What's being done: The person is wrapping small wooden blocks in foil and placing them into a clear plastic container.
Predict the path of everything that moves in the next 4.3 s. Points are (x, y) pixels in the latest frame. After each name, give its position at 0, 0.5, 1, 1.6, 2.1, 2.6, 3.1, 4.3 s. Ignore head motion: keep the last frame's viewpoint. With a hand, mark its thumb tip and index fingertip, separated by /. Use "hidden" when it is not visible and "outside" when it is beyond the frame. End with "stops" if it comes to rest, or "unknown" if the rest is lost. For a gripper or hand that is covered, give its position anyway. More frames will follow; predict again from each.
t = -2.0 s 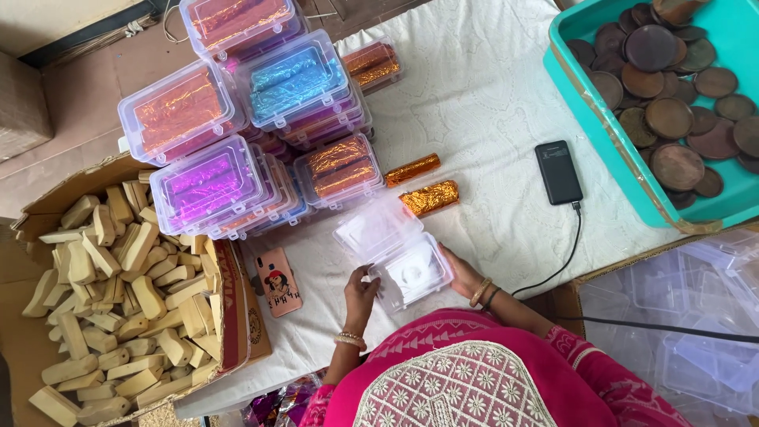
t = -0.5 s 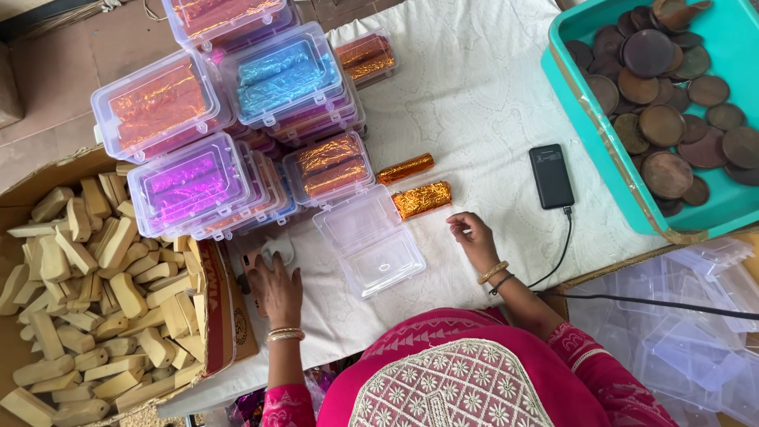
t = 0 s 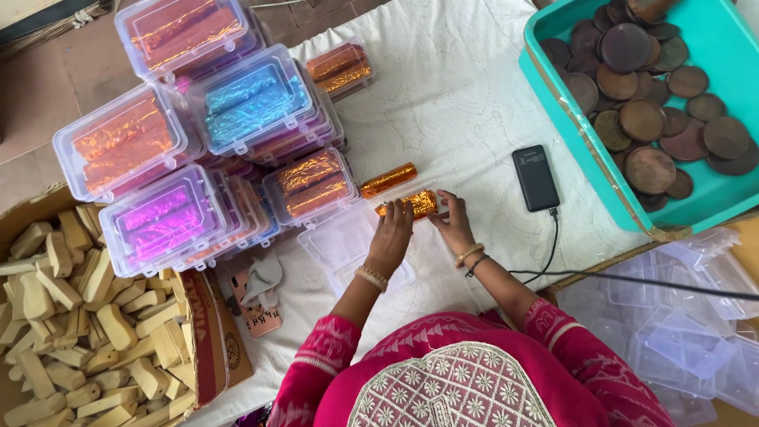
orange foil-wrapped block: (409, 205) (413, 212) (425, 215) (416, 260) (374, 278) (366, 281) (371, 285) (376, 287)
left hand: (408, 229)/(406, 201) (407, 225)/(407, 212) (421, 235)/(418, 211) (402, 270)/(406, 250) (364, 294)/(364, 278) (360, 298)/(359, 294) (347, 308)/(362, 293) (363, 310)/(364, 302)
right hand: (430, 213)/(439, 190) (427, 215)/(431, 190) (440, 227)/(441, 206) (447, 257)/(443, 239) (404, 275)/(396, 254) (397, 270)/(388, 268) (399, 274)/(395, 268) (406, 261)/(394, 256)

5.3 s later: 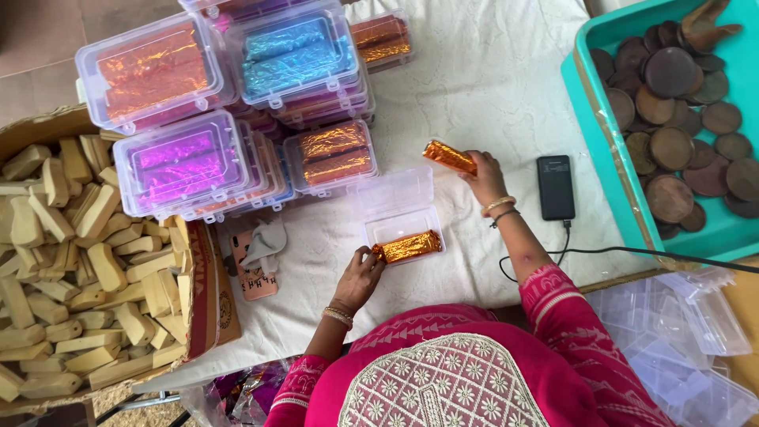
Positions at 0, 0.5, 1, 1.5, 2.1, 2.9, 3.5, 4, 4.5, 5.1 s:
orange foil-wrapped block: (452, 158) (437, 197) (405, 230) (399, 237) (403, 237) (399, 221) stops
left hand: (375, 270)/(383, 260) (391, 246)/(383, 233) (395, 237)/(392, 219) (383, 234)/(385, 232) (389, 247)/(392, 234) (384, 230)/(379, 217) (385, 229)/(381, 217) (377, 245)/(376, 241) (393, 268)/(382, 259) (392, 271)/(382, 257)
right hand: (459, 174)/(464, 154) (445, 214)/(443, 202) (420, 236)/(415, 220) (415, 252)/(401, 230) (416, 239)/(412, 228) (409, 227)/(413, 208) (412, 225)/(414, 210) (434, 227)/(429, 219) (432, 250)/(438, 236) (428, 250)/(438, 238)

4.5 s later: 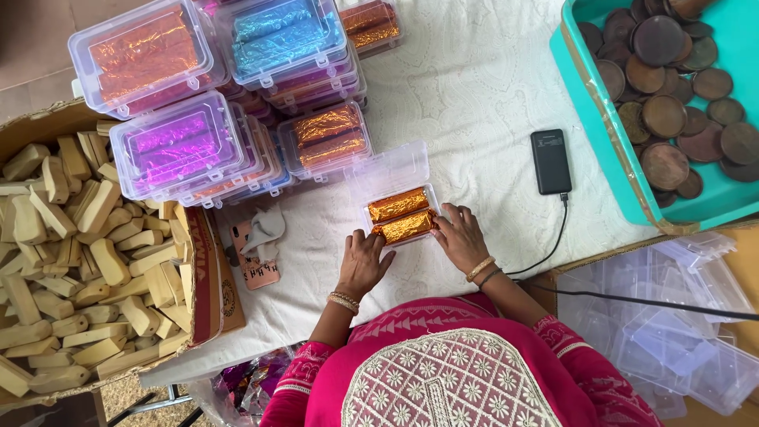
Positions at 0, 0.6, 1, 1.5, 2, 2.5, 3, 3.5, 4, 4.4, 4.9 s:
clear plastic box with hinged lid: (395, 197) (395, 197) (395, 197) (395, 197) (395, 197) (395, 200) (403, 219) (405, 219) (408, 221) (391, 214) (329, 132)
orange foil-wrapped block: (406, 227) (406, 227) (406, 227) (406, 227) (406, 227) (406, 227) (406, 229) (406, 227) (410, 228) (394, 224) (331, 143)
orange foil-wrapped block: (398, 204) (398, 204) (398, 204) (398, 204) (398, 204) (398, 204) (398, 209) (400, 209) (404, 209) (387, 203) (329, 118)
left hand: (393, 253)/(382, 244) (392, 256)/(382, 243) (382, 256)/(379, 242) (391, 263)/(382, 244) (381, 265)/(382, 242) (366, 213)/(340, 189) (387, 252)/(378, 230) (381, 251)/(380, 235) (381, 248)/(362, 226) (362, 244)/(345, 218) (307, 185)/(283, 169)
right hand: (431, 233)/(437, 220) (428, 234)/(438, 222) (428, 237)/(435, 219) (432, 235)/(437, 219) (426, 245)/(432, 209) (440, 215)/(442, 202) (455, 208)/(442, 207) (434, 229)/(439, 211) (445, 225)/(447, 210) (433, 223)/(433, 205) (372, 145)/(373, 131)

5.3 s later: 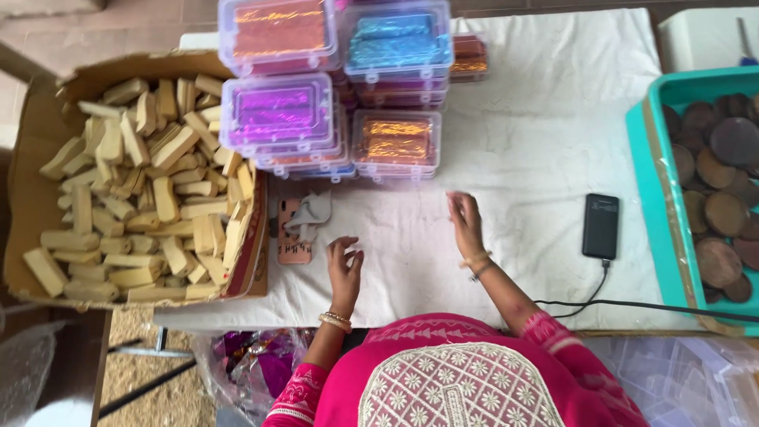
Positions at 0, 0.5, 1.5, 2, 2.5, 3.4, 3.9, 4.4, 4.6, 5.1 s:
smartphone in pink cartoon case: (293, 232) (284, 229) (289, 230) (288, 229) (288, 228) (269, 221) (269, 223) (276, 223) stops
left hand: (361, 253)/(355, 239) (311, 238)/(287, 218) (307, 228)/(283, 223) (306, 227)/(277, 219) (307, 227)/(279, 222) (275, 234)/(266, 230) (273, 252)/(258, 231) (270, 245)/(262, 230) stops
right hand: (450, 203)/(448, 196) (448, 277)/(446, 262) (451, 275)/(448, 264) stops

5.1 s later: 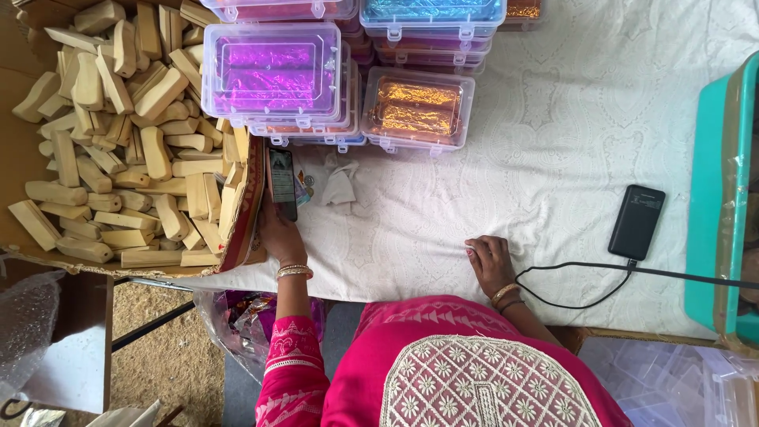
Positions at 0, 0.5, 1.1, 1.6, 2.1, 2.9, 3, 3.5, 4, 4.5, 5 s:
small white cloth: (339, 181) (339, 181) (339, 181) (339, 181) (339, 181) (312, 164) (313, 166) (301, 165) (296, 186) stops
smartphone in pink cartoon case: (282, 183) (285, 179) (288, 180) (289, 176) (283, 177) (270, 166) stops
left hand: (276, 206)/(266, 189) (290, 206)/(284, 197) (279, 202)/(273, 184) (294, 201)/(274, 186) (308, 206)/(289, 188) (320, 194)/(300, 178) (313, 187)/(319, 169) (298, 185)/(273, 166) (294, 250)/(287, 227) (300, 313)/(276, 301) (295, 322)/(295, 327)

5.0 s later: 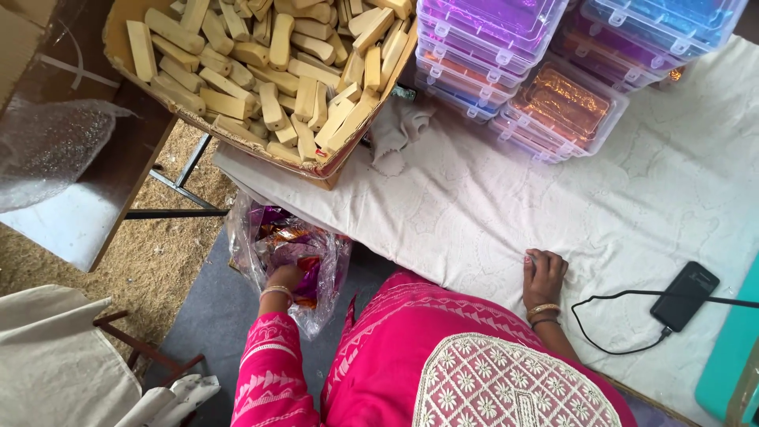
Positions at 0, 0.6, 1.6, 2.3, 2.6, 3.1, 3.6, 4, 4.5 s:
small bare wooden block: (336, 122) (336, 122) (310, 112) (484, 243) (499, 248) (556, 250) stops
left hand: (305, 270)/(301, 275) (305, 266)/(307, 256) (319, 82)/(326, 90) (494, 255)/(491, 231) (470, 232)/(471, 215) (278, 77)/(259, 60) (287, 100)/(290, 94) (338, 121)/(344, 95) (345, 108)/(334, 97)
right hand: (527, 259)/(530, 252) (525, 260)/(529, 252) (523, 262)/(526, 254) (503, 244)/(486, 231) (504, 255)/(503, 245) (554, 261)/(572, 250) (537, 276)/(567, 256) (539, 274)/(569, 260) (539, 276)/(568, 262)

